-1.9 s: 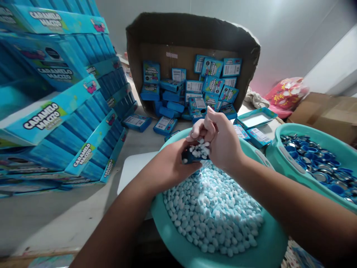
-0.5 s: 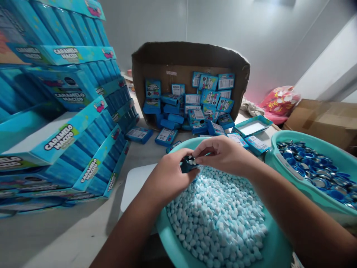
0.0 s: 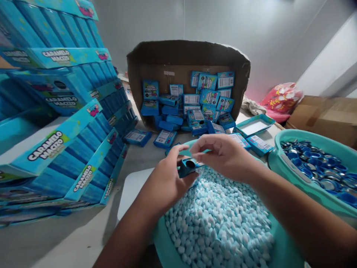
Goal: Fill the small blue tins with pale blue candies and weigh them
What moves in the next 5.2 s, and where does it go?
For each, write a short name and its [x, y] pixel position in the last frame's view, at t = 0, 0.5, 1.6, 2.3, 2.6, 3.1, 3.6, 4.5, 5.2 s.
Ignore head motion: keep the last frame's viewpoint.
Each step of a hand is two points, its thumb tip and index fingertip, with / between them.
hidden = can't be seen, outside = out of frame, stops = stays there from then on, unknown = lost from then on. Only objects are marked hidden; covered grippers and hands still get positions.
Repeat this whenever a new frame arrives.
small blue tin: [189, 167] [187, 156] [186, 159] [199, 173] [196, 173] [195, 173] [193, 174] [196, 174] [195, 168]
handful of pale blue candies: hidden hidden hidden [200, 154] [198, 155] [200, 159] [203, 164] hidden hidden
left hand: [198, 171]/[190, 149] [190, 159]/[179, 137] [191, 160]/[178, 134] [204, 180]/[201, 151] [203, 180]/[200, 166] [204, 182]/[202, 172] [205, 183]/[207, 168] [202, 182]/[204, 175] [201, 174]/[196, 161]
right hand: [196, 158]/[194, 155] [203, 184]/[200, 169] [200, 188]/[204, 183] [188, 137]/[190, 139] [186, 141]/[190, 140] [190, 141]/[196, 141] [196, 143]/[198, 137] [198, 142]/[196, 143] [199, 145]/[198, 151]

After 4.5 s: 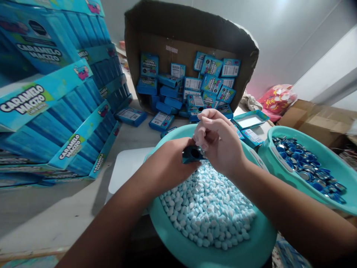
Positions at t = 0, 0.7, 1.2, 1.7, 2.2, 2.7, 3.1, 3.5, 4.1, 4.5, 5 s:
small blue tin: [192, 155] [192, 150] [185, 149] [186, 148] [189, 149] [110, 134] [128, 159] [129, 159] [128, 161] [127, 160] [156, 125]
left hand: [198, 162]/[201, 155] [198, 154]/[194, 143] [196, 152]/[193, 142] [195, 153]/[192, 141] [196, 153]/[194, 146] [110, 132]/[83, 107] [124, 166]/[113, 144] [114, 169]/[111, 147] [95, 167]/[106, 148] [115, 168]/[111, 149] [160, 141]/[138, 130]
right hand: [202, 118]/[200, 119] [200, 125]/[198, 132] [196, 141]/[192, 150] [191, 141]/[179, 143] [205, 133]/[193, 140] [192, 145]/[190, 142] [186, 212]/[176, 168] [190, 182]/[188, 177] [186, 169]/[187, 170] [180, 175]/[179, 167] [187, 199]/[181, 165]

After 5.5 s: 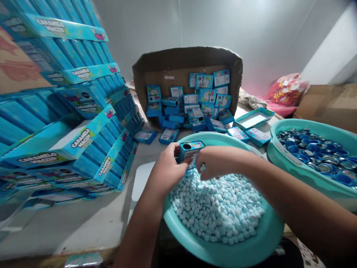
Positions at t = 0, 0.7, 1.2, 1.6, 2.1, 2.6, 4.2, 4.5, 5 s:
small blue tin: [191, 153] [195, 161] [195, 163] [195, 163] [196, 162] [196, 161] [195, 156] [192, 161] [191, 161]
left hand: [191, 159]/[187, 150] [197, 164]/[192, 155] [199, 169]/[195, 157] [198, 168]/[194, 159] [199, 168]/[197, 158] [199, 165]/[192, 156] [187, 170]/[186, 163] [189, 167]/[187, 163] [189, 166]/[186, 159]
right hand: [203, 179]/[203, 180] [185, 141]/[186, 143] [186, 130]/[194, 140] [194, 111]/[202, 135] [189, 113]/[179, 133] [188, 108]/[178, 128] [193, 142]/[195, 141] [186, 148]/[189, 144] [182, 142]/[187, 140]

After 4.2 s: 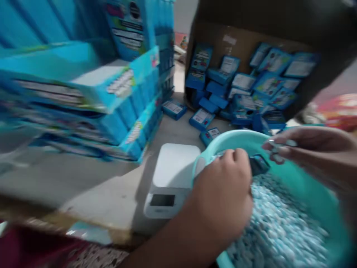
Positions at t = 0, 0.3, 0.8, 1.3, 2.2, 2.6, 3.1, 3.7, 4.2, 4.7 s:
small blue tin: [257, 165] [247, 167] [245, 167] [242, 168] [243, 166] [243, 166] [245, 167] [246, 156] [178, 155] [178, 155]
left hand: [243, 181]/[243, 169] [244, 175]/[239, 168] [246, 174]/[236, 162] [246, 174]/[237, 161] [247, 174]/[238, 163] [247, 173]/[237, 164] [248, 172]/[237, 161] [253, 165]/[236, 147] [177, 161]/[170, 137] [177, 171]/[174, 135]
right hand: [278, 151]/[274, 147] [279, 158]/[274, 151] [277, 148]/[270, 143] [278, 157]/[265, 147] [308, 135]/[270, 155] [323, 126]/[266, 149] outside/[283, 141] [254, 173]/[243, 158] [237, 193]/[232, 165] [238, 194]/[232, 182]

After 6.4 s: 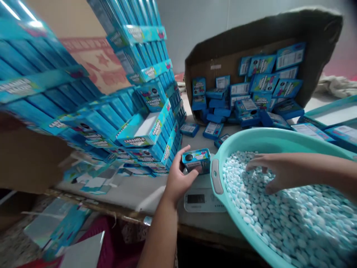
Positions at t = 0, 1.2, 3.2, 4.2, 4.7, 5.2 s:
right hand: [267, 190]/[245, 172] [271, 195]/[244, 170] [271, 206]/[239, 169] [271, 199]/[260, 184] [259, 173]/[252, 166] [255, 201]/[244, 172]

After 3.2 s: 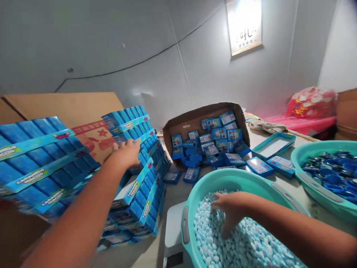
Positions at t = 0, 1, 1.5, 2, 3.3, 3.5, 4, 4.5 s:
small blue tin: hidden hidden [194, 170] hidden [201, 182] [205, 182] [208, 188] [197, 181]
left hand: [143, 156]/[146, 139] [203, 157]/[200, 154] [188, 175]/[194, 170] unknown
right hand: [231, 246]/[211, 212] [232, 238]/[225, 225] [224, 213]/[220, 206] [221, 245]/[215, 214] [207, 217]/[217, 229] [204, 215]/[210, 229] unknown

